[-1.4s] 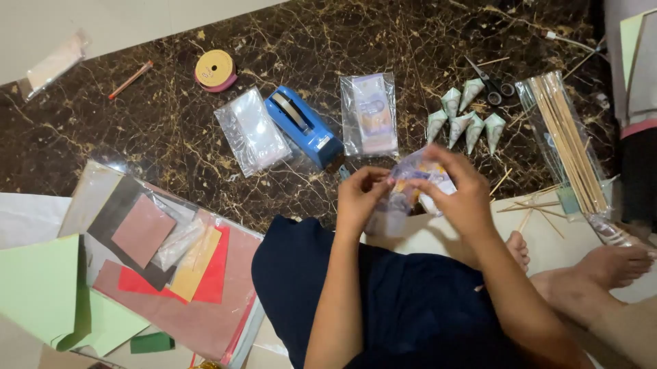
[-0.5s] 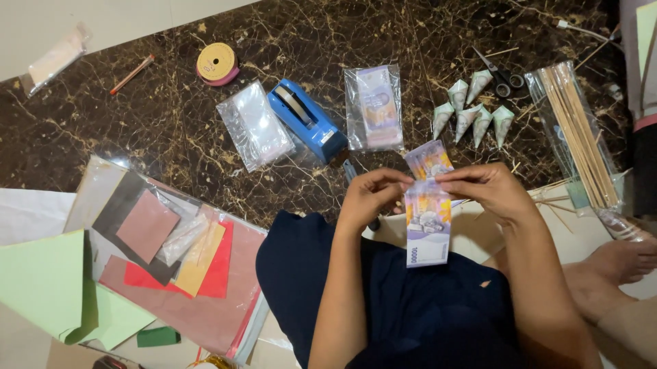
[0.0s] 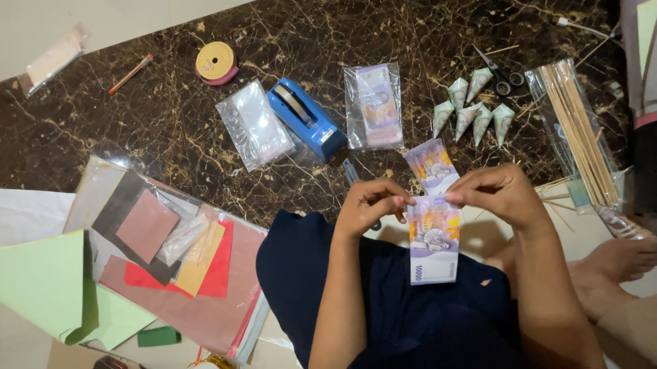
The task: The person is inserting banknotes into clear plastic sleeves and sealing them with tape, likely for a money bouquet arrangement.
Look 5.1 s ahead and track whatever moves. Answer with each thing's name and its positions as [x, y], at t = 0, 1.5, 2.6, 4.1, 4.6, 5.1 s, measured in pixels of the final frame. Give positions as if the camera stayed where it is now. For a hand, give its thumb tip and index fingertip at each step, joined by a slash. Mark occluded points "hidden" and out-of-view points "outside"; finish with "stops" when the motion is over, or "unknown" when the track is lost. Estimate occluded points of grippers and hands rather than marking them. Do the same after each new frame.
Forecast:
purple 10000 banknote in clear sleeve: [434, 240] [293, 193] [288, 172] [306, 160] [330, 162] [423, 165]
left hand: [403, 204]/[408, 202] [314, 182]/[314, 169] [311, 169]/[304, 154] [333, 163]/[327, 145] [345, 163]/[336, 148] [376, 163]/[371, 149]
right hand: [456, 203]/[452, 195] [319, 132]/[320, 132] [347, 144]/[351, 147] [344, 159]/[360, 143] [352, 164]/[357, 156] [441, 171]/[445, 163]

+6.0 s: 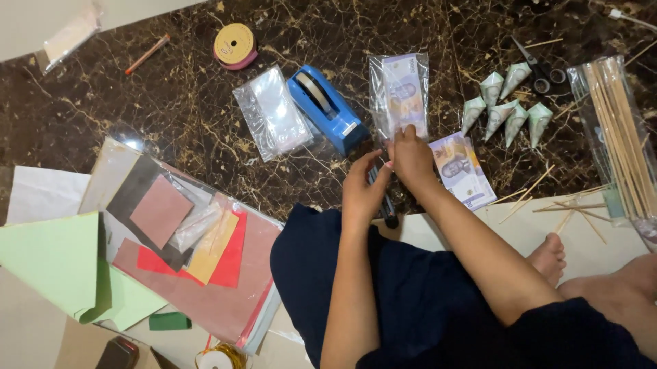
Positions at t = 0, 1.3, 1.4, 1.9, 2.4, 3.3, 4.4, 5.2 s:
purple 10000 banknote in clear sleeve: [403, 97] [432, 205] [432, 210] [442, 224] [454, 236] [423, 212] [348, 189] [346, 185]
left hand: [390, 164]/[379, 154] [420, 178]/[416, 165] [423, 181]/[419, 166] [413, 187]/[424, 175] [425, 203]/[430, 196] [410, 185]/[410, 160] [329, 169]/[326, 158] [326, 172]/[321, 159]
right hand: [390, 143]/[401, 132] [459, 167]/[469, 135] [456, 173]/[459, 157] [464, 192]/[462, 177] [484, 192]/[474, 188] [437, 178]/[442, 152] [341, 127]/[343, 124] [356, 138]/[356, 134]

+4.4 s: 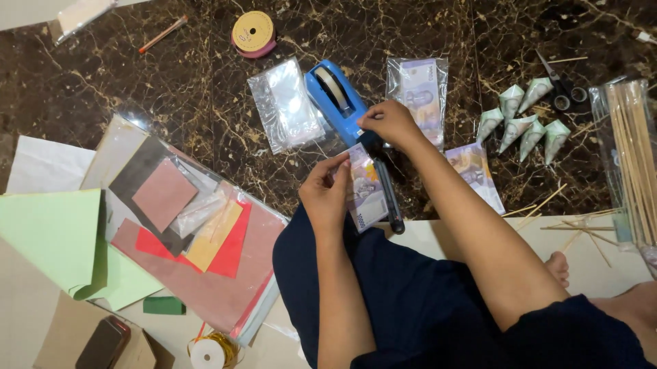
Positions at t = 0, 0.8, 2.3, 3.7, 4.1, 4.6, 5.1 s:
purple 10000 banknote in clear sleeve: [364, 189] [362, 186] [372, 187] [399, 168] [434, 198] [492, 200] [492, 200]
left hand: [347, 167]/[345, 155] [344, 169]/[340, 156] [361, 171]/[354, 149] [395, 176]/[387, 157] [427, 180]/[426, 166] [418, 168]/[409, 156] [413, 164]/[403, 153]
right hand: [359, 124]/[361, 122] [373, 137]/[374, 133] [415, 161]/[416, 155] [393, 177]/[400, 155] [434, 191]/[437, 189] [435, 176]/[434, 172] [410, 166]/[417, 142]

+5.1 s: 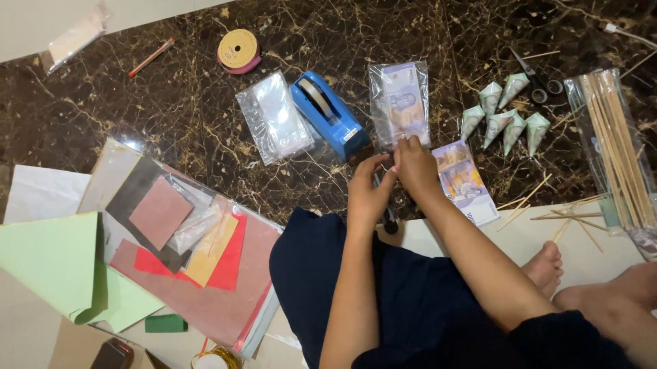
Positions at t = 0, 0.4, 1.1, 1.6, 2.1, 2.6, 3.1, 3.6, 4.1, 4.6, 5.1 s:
purple 10000 banknote in clear sleeve: [404, 105] [405, 114] [433, 226] [449, 236] [468, 247] [448, 225] [401, 208] [365, 213] [348, 208] [336, 195] [340, 193]
left hand: [397, 166]/[387, 156] [394, 168]/[385, 159] [422, 187]/[418, 174] [425, 195]/[429, 183] [431, 217]/[437, 206] [420, 196]/[423, 182] [392, 190]/[396, 174] [361, 186]/[359, 168] [343, 182]/[337, 165] [330, 175]/[319, 158] [331, 172]/[319, 154]
right hand: [397, 169]/[403, 145] [390, 156]/[401, 154] [451, 182]/[458, 155] [463, 194]/[460, 180] [490, 200]/[481, 193] [462, 194]/[463, 171] [407, 169]/[410, 138] [373, 167]/[373, 133] [347, 134]/[350, 130] [351, 142]/[353, 139] [357, 144]/[358, 142]

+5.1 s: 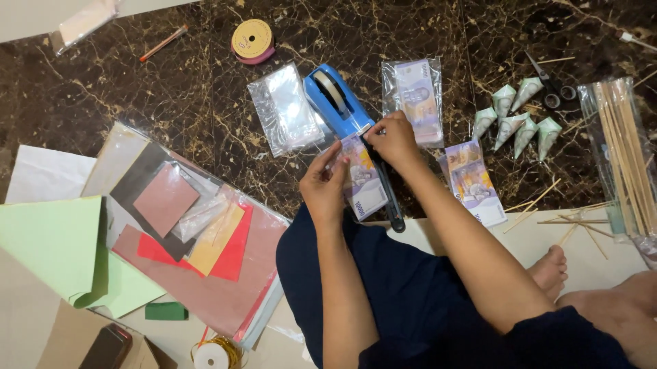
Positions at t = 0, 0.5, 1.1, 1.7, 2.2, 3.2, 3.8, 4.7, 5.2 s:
purple 10000 banknote in clear sleeve: [361, 178] [365, 171] [374, 169] [397, 168] [477, 199] [478, 192] stops
purple 10000 banknote in clear sleeve: [418, 100] [418, 100] [418, 100] [418, 100] [418, 100] [414, 102] [414, 149] [452, 216] [452, 225]
left hand: [347, 161]/[336, 142] [356, 164]/[346, 137] [370, 164]/[361, 138] [386, 163]/[382, 147] [410, 187]/[403, 172] [410, 192]/[398, 178] [406, 194]/[406, 165] [438, 185]/[446, 176] [433, 188]/[443, 180]
right hand: [370, 137]/[372, 135] [396, 150]/[396, 140] [377, 158]/[398, 126] [389, 166]/[396, 160] [483, 180]/[506, 159] [409, 150]/[411, 150] [421, 179]/[419, 178] [479, 190]/[477, 178] [482, 194]/[479, 184]

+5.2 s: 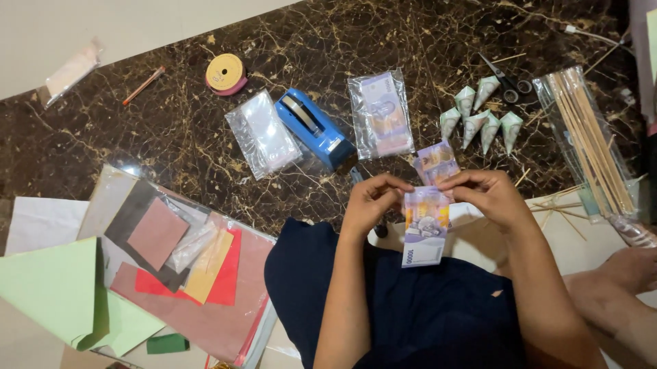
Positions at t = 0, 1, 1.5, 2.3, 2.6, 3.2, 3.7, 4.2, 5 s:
purple 10000 banknote in clear sleeve: [425, 227] [418, 222] [399, 223] [336, 219] [338, 215] [335, 196] [328, 197] [334, 196] [349, 197]
left hand: [400, 193]/[409, 185] [405, 192]/[408, 171] [393, 198]/[405, 186] [342, 200]/[347, 187] [339, 198]/[344, 185] [327, 190]/[329, 173] [325, 189]/[324, 169] [339, 182]/[335, 162] [357, 187]/[353, 168]
right hand: [449, 194]/[446, 184] [448, 191]/[447, 167] [426, 189]/[429, 152] [328, 148]/[329, 146] [326, 147]/[326, 146] [339, 155]/[342, 151] [349, 156]/[352, 155] [364, 175]/[362, 170] [364, 181]/[381, 165]

